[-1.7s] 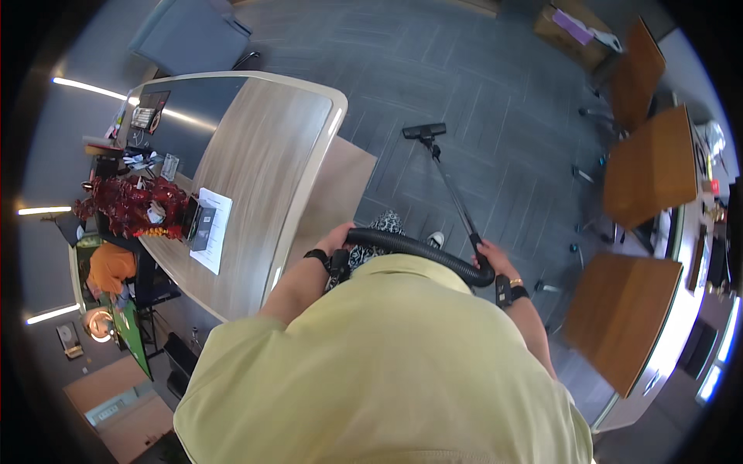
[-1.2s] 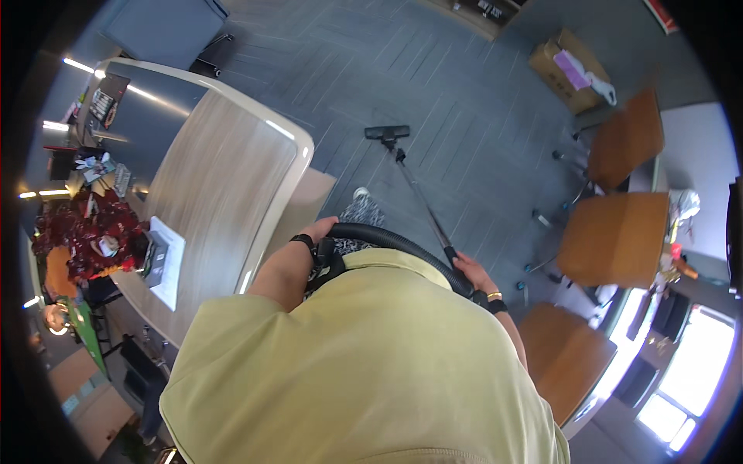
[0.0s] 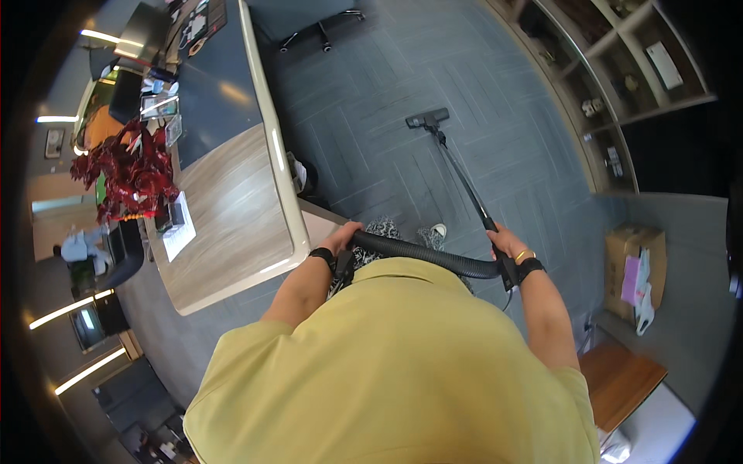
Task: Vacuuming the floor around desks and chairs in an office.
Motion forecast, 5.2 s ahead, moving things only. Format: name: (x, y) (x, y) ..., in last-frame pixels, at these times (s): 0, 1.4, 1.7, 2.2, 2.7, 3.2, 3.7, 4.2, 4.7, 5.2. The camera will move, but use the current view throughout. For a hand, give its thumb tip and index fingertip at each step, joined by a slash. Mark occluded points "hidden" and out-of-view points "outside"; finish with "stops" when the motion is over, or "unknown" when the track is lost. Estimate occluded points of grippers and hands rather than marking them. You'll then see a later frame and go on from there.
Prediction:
vacuum wand with floor head and black hose: (475, 200) (421, 32) (422, 16) (418, 1) outside outside outside outside outside outside
left hand: (363, 227)/(360, 236) (340, 77)/(345, 81) (347, 34)/(351, 38) (355, 16)/(359, 21) outside outside outside outside outside outside
right hand: (488, 233)/(487, 229) (438, 56)/(438, 60) (441, 30)/(448, 37) (436, 7)/(439, 16) outside outside outside outside outside outside

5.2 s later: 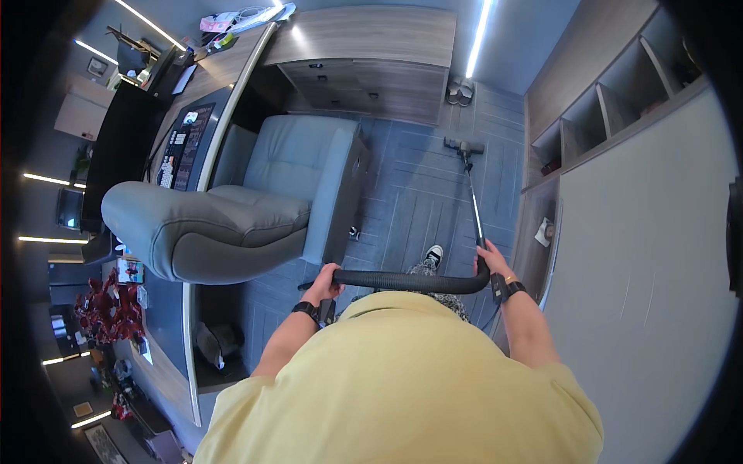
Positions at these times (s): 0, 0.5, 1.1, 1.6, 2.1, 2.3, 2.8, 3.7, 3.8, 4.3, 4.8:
vacuum wand with floor head and black hose: (478, 225) (489, 173) (480, 287) (473, 349) (466, 398) (461, 406) (440, 430) outside outside outside outside
left hand: (341, 267)/(341, 270) (356, 274)/(355, 276) (360, 326)/(359, 328) (367, 359)/(369, 361) (370, 396)/(369, 402) (362, 409)/(361, 415) (354, 418)/(353, 422) (328, 447)/(328, 449) (327, 453)/(328, 454) outside outside
right hand: (478, 248)/(484, 238) (485, 189)/(487, 187) (483, 315)/(488, 298) (477, 375)/(480, 361) (464, 423)/(473, 403) (457, 428)/(468, 409) (438, 448)/(447, 432) outside outside outside outside

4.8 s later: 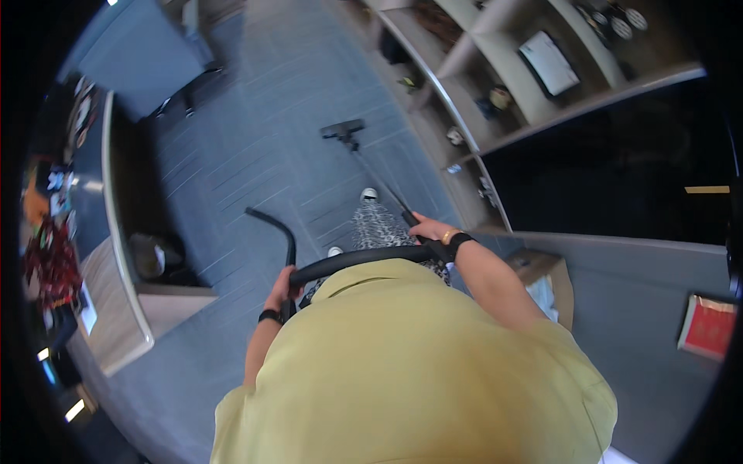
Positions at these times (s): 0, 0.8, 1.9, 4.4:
vacuum wand with floor head and black hose: (401, 202) (458, 297) (421, 213) outside
left hand: (292, 266)/(300, 279) (362, 289)/(362, 294) (327, 276)/(336, 268) (255, 47)/(255, 50)
right hand: (411, 234)/(413, 214) (473, 327)/(473, 324) (409, 239)/(412, 236) outside

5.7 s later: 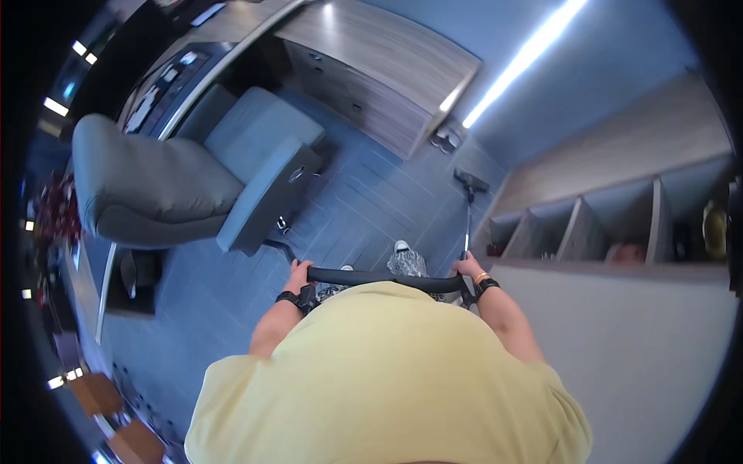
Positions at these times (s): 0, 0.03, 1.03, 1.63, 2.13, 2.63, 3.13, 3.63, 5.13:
vacuum wand with floor head and black hose: (467, 239) (470, 234) (362, 304) (282, 393) (215, 367) (207, 364) (185, 392) (167, 397) (130, 392)
left hand: (310, 263)/(296, 260) (314, 262)/(298, 259) (266, 373)/(257, 379) outside (290, 436)/(292, 437) (282, 423)/(285, 420) (236, 442)/(238, 441) (228, 442)/(229, 441) (171, 433)/(173, 433)
right hand: (451, 267)/(468, 252) (455, 263)/(470, 247) (411, 273)/(398, 261) (267, 395)/(266, 382) (228, 358)/(222, 350) (214, 357)/(211, 343) (189, 383)/(190, 382) (172, 397)/(172, 394) (131, 396)/(130, 387)

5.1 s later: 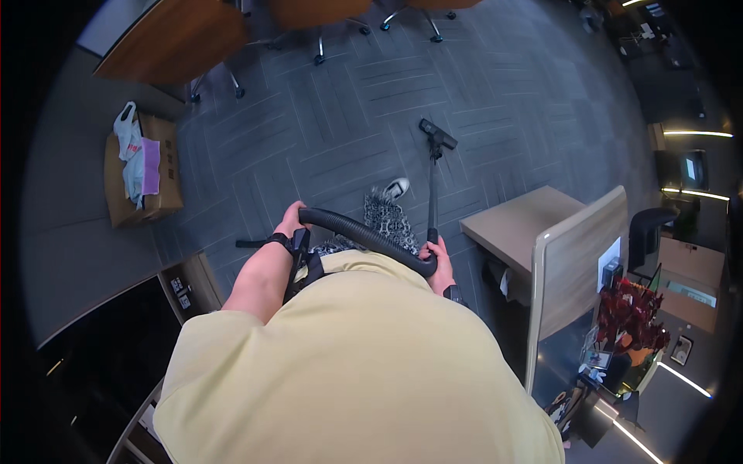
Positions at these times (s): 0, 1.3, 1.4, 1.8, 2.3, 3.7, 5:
vacuum wand with floor head and black hose: (433, 216) (511, 90) (517, 84) (523, 66) (539, 46) (538, 1) outside
left hand: (307, 208)/(305, 208) (430, 56)/(428, 61) (438, 52)/(436, 55) (442, 51)/(444, 48) (470, 31)/(466, 29) outside/(498, 4) outside
right hand: (429, 245)/(440, 235) (520, 110)/(519, 112) (526, 101)/(524, 101) (534, 79)/(532, 83) (550, 54)/(546, 55) (551, 9)/(548, 11) outside

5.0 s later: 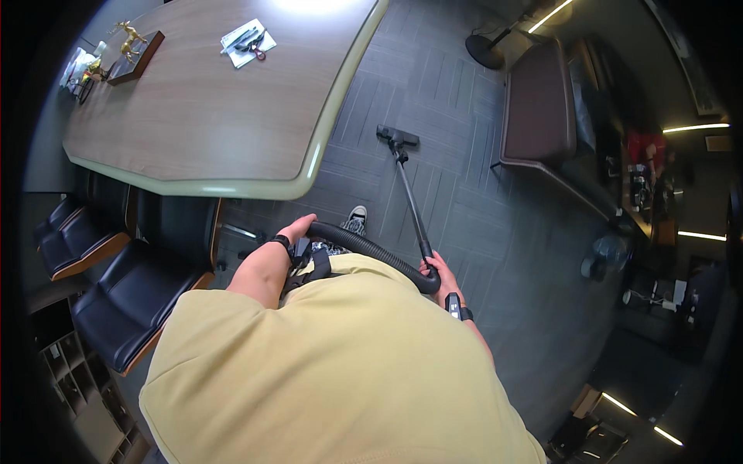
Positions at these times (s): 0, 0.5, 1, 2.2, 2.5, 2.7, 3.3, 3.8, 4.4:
vacuum wand with floor head and black hose: (419, 227) (433, 169) (452, 102) (453, 22) (447, 1) outside outside outside outside
left hand: (316, 220)/(317, 230) (321, 199)/(326, 208) (355, 125)/(361, 132) (396, 54)/(401, 60) (401, 32)/(405, 38) (407, 7)/(411, 11) outside outside outside
right hand: (429, 260)/(434, 252) (444, 194)/(444, 190) (469, 122)/(468, 122) (474, 28)/(472, 32) (466, 7)/(463, 9) outside outside outside outside

